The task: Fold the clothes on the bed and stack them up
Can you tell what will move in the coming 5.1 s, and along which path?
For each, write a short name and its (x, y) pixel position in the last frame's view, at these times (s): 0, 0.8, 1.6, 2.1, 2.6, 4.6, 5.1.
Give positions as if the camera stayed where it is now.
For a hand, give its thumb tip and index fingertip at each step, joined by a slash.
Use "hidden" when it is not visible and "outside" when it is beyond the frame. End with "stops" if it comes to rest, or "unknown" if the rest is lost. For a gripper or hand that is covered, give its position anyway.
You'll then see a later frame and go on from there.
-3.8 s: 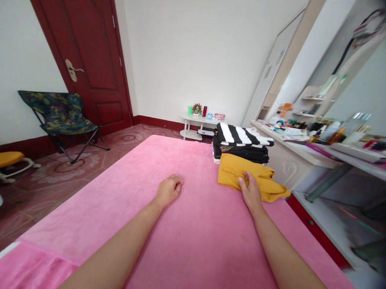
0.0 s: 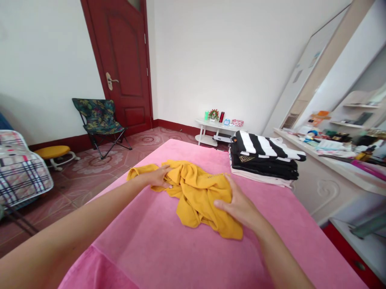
mustard yellow top: (198, 193) (168, 174) stops
black and white striped sweater: (267, 147) (267, 147) (253, 145) (225, 147) (231, 182) (174, 244) (201, 220)
left hand: (170, 180)/(173, 168) (140, 159)/(137, 154) (174, 181)/(171, 169) (157, 165)/(158, 161) (212, 227)/(217, 200) (101, 214)/(121, 207) (164, 199)/(172, 187)
right hand: (216, 199)/(225, 175) (208, 151)/(207, 140) (264, 155)/(274, 154) (199, 175)/(195, 169) unknown

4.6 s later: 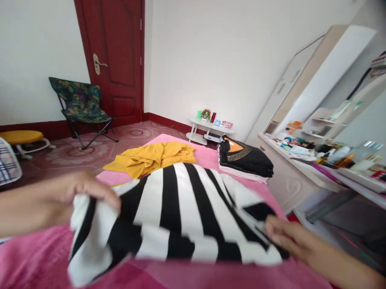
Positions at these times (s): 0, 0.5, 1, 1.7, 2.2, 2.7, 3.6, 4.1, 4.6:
black and white striped sweater: (178, 213) (192, 205) (194, 207) (165, 166) (160, 161) (156, 154) stops
black top with gold and orange print: (244, 155) (244, 155) (244, 155) (244, 155) (244, 155) (247, 153) (218, 151) (177, 207) (192, 205)
left hand: (113, 190)/(126, 188) (159, 187)/(167, 177) unknown
right hand: (272, 217)/(280, 222) (227, 202)/(227, 177) (222, 199)/(225, 183) (183, 160)/(186, 155) (192, 174)/(185, 168) (227, 154)/(229, 146) (207, 179)/(202, 167) (226, 190)/(220, 175) (228, 187)/(226, 185)

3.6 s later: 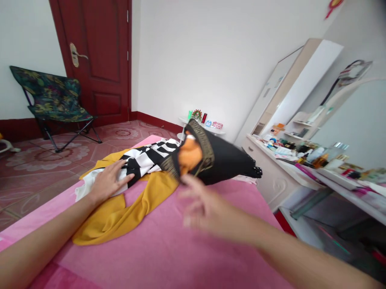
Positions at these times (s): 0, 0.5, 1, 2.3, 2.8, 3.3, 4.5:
black top with gold and orange print: (211, 157) (169, 218) (185, 215) (179, 215) (173, 195) (180, 195) (181, 203)
left hand: (131, 174)/(127, 161) (173, 198)/(173, 179) (173, 222)/(178, 217) (139, 218)/(149, 194) (165, 146)/(156, 145) unknown
right hand: (202, 190)/(195, 176) (219, 196)/(213, 180) (221, 193)/(219, 190) (225, 202)/(222, 196) unknown

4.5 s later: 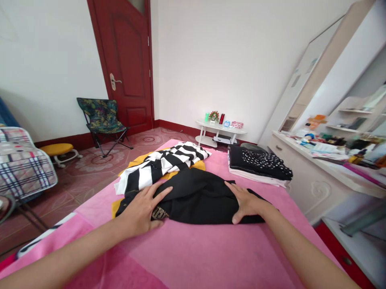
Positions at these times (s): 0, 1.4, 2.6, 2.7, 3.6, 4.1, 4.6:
black top with gold and orange print: (196, 199) (147, 161) stops
black polka dot top: (261, 161) (261, 161) (206, 215) (209, 216) (210, 184) (206, 185) (209, 221)
left hand: (160, 221)/(173, 190) (161, 172)/(159, 157) (176, 211)/(182, 193) (185, 248)/(195, 213) (171, 166)/(173, 162) (183, 196)/(192, 184) (152, 278)/(163, 252)
right hand: (237, 223)/(226, 182) (215, 155)/(214, 153) (241, 194)/(233, 180) (242, 199)/(234, 183) (269, 174)/(264, 170) (226, 208)/(226, 210) (308, 200)/(311, 199)

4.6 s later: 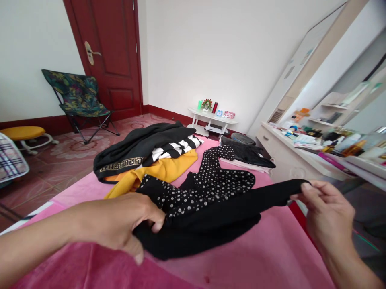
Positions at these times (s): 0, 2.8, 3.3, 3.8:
black polka dot top: (202, 205) (149, 138) (149, 142) (149, 142)
black garment with leather panels: (249, 154) (249, 154) (240, 149) (242, 152)
left hand: (144, 261)/(155, 236) (155, 147)/(152, 132) (158, 154)/(156, 141) (157, 155)/(155, 141)
right hand: (293, 183)/(295, 182) (197, 135)/(199, 124) (241, 158)/(249, 153) (232, 168)/(235, 168)

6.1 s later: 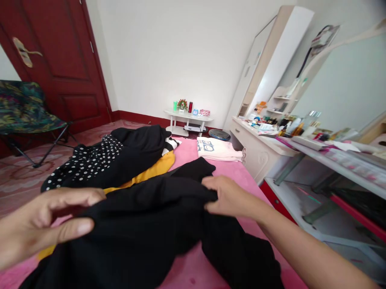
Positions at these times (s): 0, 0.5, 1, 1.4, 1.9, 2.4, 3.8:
black garment with leather panels: (157, 225) (161, 197) (164, 223) (135, 121) (129, 146) stops
right hand: (206, 203)/(204, 199) (190, 200)/(185, 167) (208, 220)/(206, 217) (179, 122)/(187, 102) (216, 156)/(219, 154) (221, 166)/(222, 170) (234, 131)/(234, 132)

